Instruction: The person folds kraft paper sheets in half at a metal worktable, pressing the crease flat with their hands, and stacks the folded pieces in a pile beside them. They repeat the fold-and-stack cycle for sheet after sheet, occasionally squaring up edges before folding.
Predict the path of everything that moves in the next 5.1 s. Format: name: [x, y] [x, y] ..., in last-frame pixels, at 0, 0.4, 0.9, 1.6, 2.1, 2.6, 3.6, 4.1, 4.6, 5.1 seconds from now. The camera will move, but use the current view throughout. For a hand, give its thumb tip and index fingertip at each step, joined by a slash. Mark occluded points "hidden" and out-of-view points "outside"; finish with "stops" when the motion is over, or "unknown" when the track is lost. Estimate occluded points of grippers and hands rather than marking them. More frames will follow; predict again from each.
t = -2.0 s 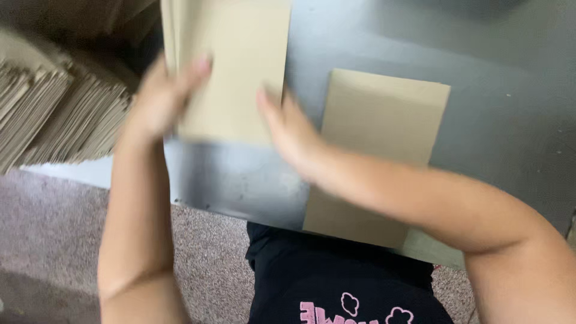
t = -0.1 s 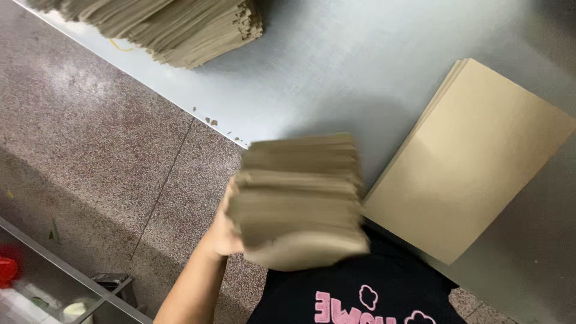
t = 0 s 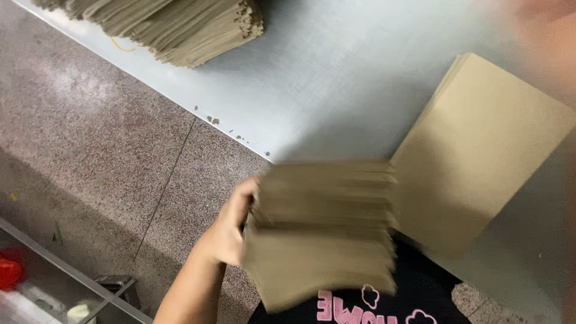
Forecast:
bundle of folded kraft papers: [322, 232] [342, 248] [336, 254] [301, 212] [303, 195] [282, 164] outside hidden hidden hidden
yellow rubber band: hidden [299, 188] [348, 122] [344, 211] [298, 225] [330, 183] hidden hidden hidden hidden
kraft paper sheet: [472, 153] [472, 153] [472, 153] [472, 153] [472, 153] [472, 153] [472, 153] [472, 153] [472, 153] [455, 154]
left hand: [278, 253]/[269, 181] [294, 266]/[299, 182] [293, 274]/[306, 191] [265, 260]/[259, 185] [271, 216]/[276, 166] [200, 173]/[246, 133] [145, 10]/outside outside [357, 192]/[370, 184] [366, 219]/[373, 204]

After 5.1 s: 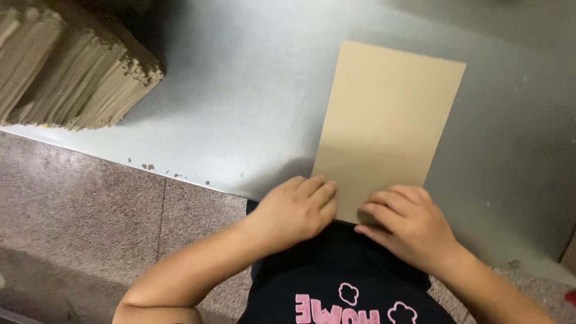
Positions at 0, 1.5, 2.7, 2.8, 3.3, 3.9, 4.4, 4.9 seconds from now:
kraft paper sheet: [385, 131] [384, 125] [384, 121] [384, 121] [313, 98] [251, 107] stops
kraft paper sheet: hidden hidden [354, 192] [354, 192] [354, 192] [379, 133] [379, 133] [379, 129]
left hand: [323, 216]/[326, 200] [319, 172]/[324, 163] [334, 156]/[329, 99] [327, 155]/[324, 98] [294, 180]/[307, 143] [311, 224]/[317, 201] [316, 222]/[323, 200] [311, 166]/[326, 156]
right hand: [362, 229]/[366, 208] [406, 209]/[406, 184] [367, 194]/[376, 172] [400, 198]/[411, 178] [359, 232]/[355, 210] [365, 233]/[358, 208] [365, 236]/[357, 205] [398, 223]/[387, 182]

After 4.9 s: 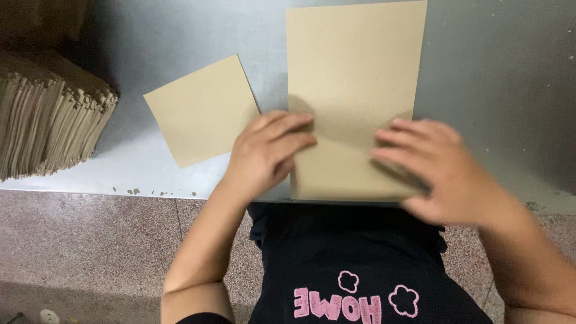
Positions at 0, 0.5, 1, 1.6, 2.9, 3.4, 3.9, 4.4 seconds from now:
kraft paper sheet: [354, 97] [355, 64] [358, 58] [356, 59] [208, 121] stops
kraft paper sheet: hidden [347, 163] [347, 163] [347, 163] [357, 94] stops
left hand: [296, 152]/[307, 138] [311, 91]/[295, 60] [325, 109]/[299, 71] [326, 121]/[339, 92] [326, 187]/[316, 169] [315, 200]/[317, 171] [312, 197]/[315, 186] [314, 204]/[310, 187]
right hand: [398, 189]/[377, 150] [403, 100]/[436, 55] [338, 144]/[343, 118] [358, 199]/[359, 179] [358, 193]/[378, 173] [364, 205]/[374, 172] [368, 202]/[374, 178] [371, 200]/[371, 178]

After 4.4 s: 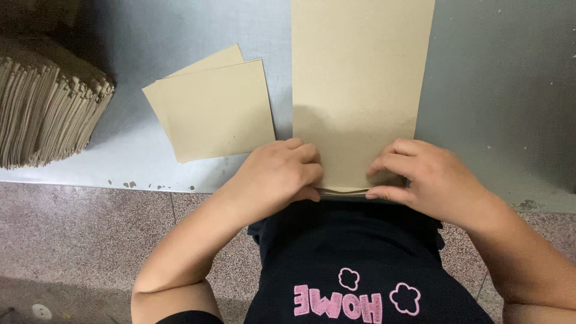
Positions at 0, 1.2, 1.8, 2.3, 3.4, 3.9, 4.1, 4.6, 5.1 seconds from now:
kraft paper sheet: [360, 92] [360, 53] [360, 54] [362, 53] [217, 110] stops
kraft paper sheet: hidden [338, 157] [338, 157] [338, 157] [360, 95] stops
left hand: [315, 200]/[311, 183] [314, 89]/[284, 26] [324, 101]/[310, 58] [332, 113]/[349, 91] [317, 190]/[314, 173] [313, 202]/[322, 172] [312, 201]/[319, 169] [310, 203]/[317, 168] [313, 190]/[317, 176]
right hand: [371, 197]/[372, 174] [410, 74]/[452, 22] [345, 138]/[345, 108] [362, 201]/[353, 170] [361, 194]/[359, 185] [364, 205]/[359, 186] [365, 206]/[360, 187] [368, 202]/[359, 187] [372, 201]/[358, 184]

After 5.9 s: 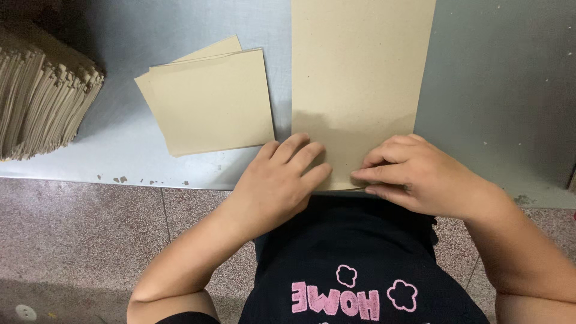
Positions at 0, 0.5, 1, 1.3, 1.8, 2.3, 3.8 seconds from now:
kraft paper sheet: [358, 88] [359, 86] [360, 83] [360, 82] [360, 82] [358, 84] [359, 46]
left hand: [302, 193]/[325, 167] [299, 189]/[296, 154] [355, 190]/[329, 154] [352, 191]/[330, 150] [324, 177]/[329, 145] [297, 147]/[320, 129] [322, 115]/[336, 82]
right hand: [368, 195]/[355, 180] [372, 190]/[356, 178] [361, 188]/[353, 168] [358, 188]/[352, 167] [356, 188]/[350, 168] [370, 208]/[358, 156] [392, 151]/[397, 134]

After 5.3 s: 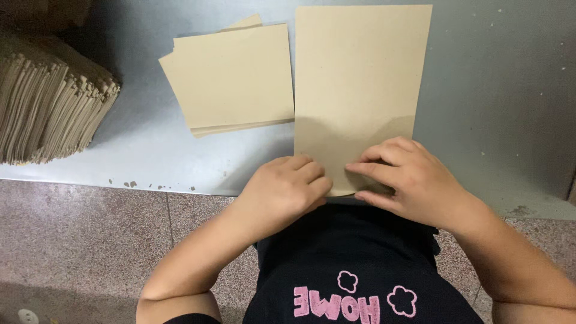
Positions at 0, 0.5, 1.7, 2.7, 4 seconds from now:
kraft paper sheet: [359, 99] [359, 98] [344, 90] [242, 72] [233, 77]
kraft paper sheet: hidden hidden [350, 173] [350, 173] [359, 95]
left hand: [319, 201]/[318, 188] [311, 198]/[316, 186] [307, 125]/[301, 103] [218, 124]/[162, 84] [322, 197]/[319, 180]
right hand: [360, 196]/[350, 169] [363, 199]/[350, 179] [388, 113]/[404, 82] [358, 205]/[354, 183] [364, 196]/[364, 186]

